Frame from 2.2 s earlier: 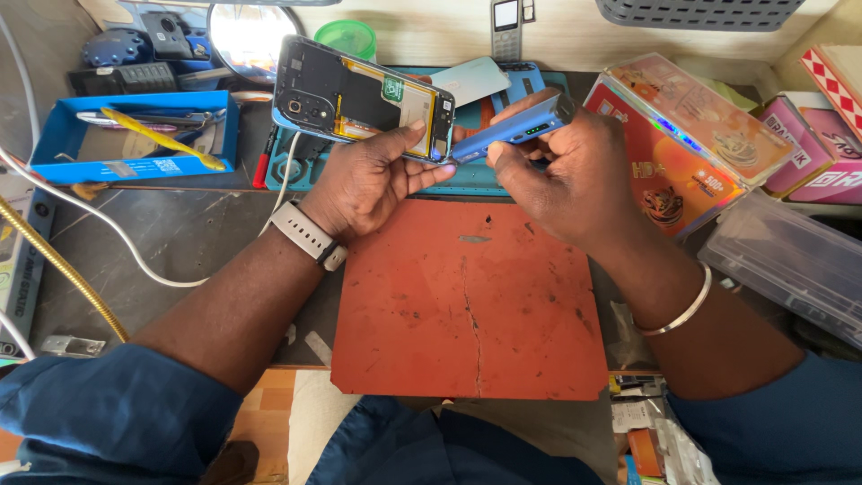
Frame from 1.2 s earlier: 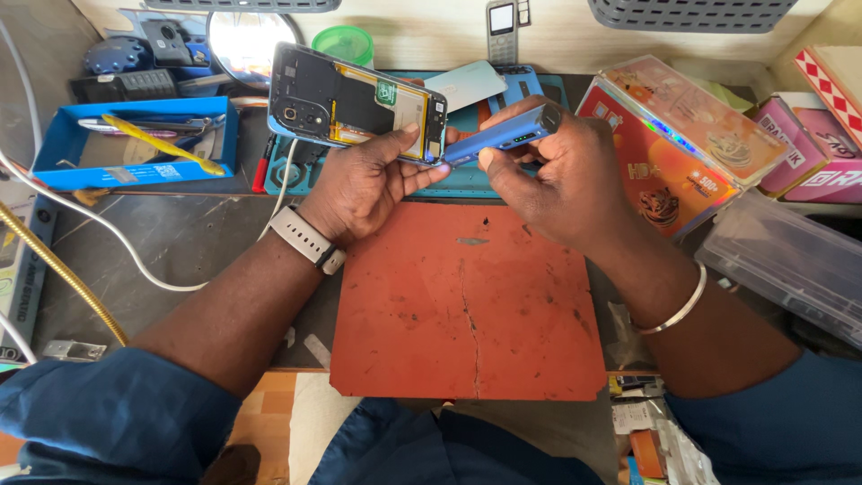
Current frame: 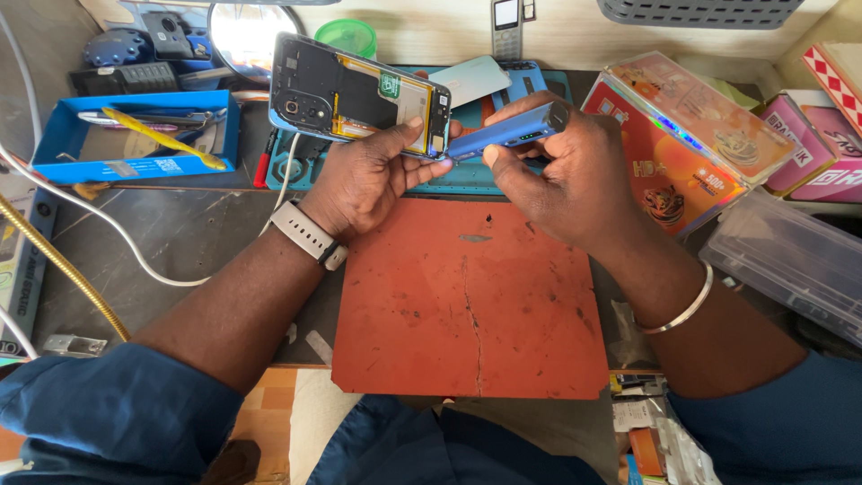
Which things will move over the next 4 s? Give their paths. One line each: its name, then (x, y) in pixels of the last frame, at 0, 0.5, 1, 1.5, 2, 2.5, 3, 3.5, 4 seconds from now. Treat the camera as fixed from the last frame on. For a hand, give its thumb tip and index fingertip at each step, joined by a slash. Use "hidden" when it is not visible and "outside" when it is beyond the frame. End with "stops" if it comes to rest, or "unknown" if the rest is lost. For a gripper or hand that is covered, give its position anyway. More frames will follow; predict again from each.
blue electric screwdriver: (506, 131) (526, 115) (502, 134) (500, 135) (499, 136) (500, 135) (501, 135) (501, 135) (518, 120)
right hand: (491, 150)/(496, 134) (511, 128)/(512, 121) (488, 151)/(492, 134) (483, 151)/(488, 133) (484, 152)/(489, 133) (483, 152)/(488, 133) (483, 153)/(487, 132) (486, 154)/(487, 135) (502, 135)/(504, 127)

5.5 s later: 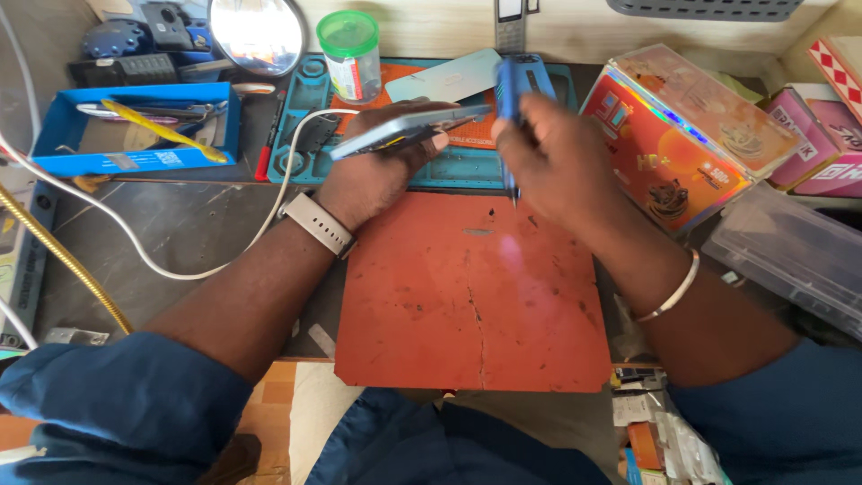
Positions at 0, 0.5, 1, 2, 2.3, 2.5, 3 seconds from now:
smartphone with back cover removed: (408, 129) (401, 111) (406, 116) (380, 84) (374, 78) stops
blue electric screwdriver: (508, 124) (545, 110) (550, 94) (513, 107) (549, 87) (539, 88) (529, 96)
left hand: (447, 140)/(449, 113) (443, 133)/(437, 114) (446, 133)/(443, 115) (427, 117)/(431, 105) (423, 115)/(428, 103) stops
right hand: (498, 125)/(507, 133) (542, 97)/(532, 110) (541, 86)/(535, 96) (490, 132)/(494, 119) (528, 91)/(532, 94) (524, 98)/(526, 104) (514, 107)/(521, 112)

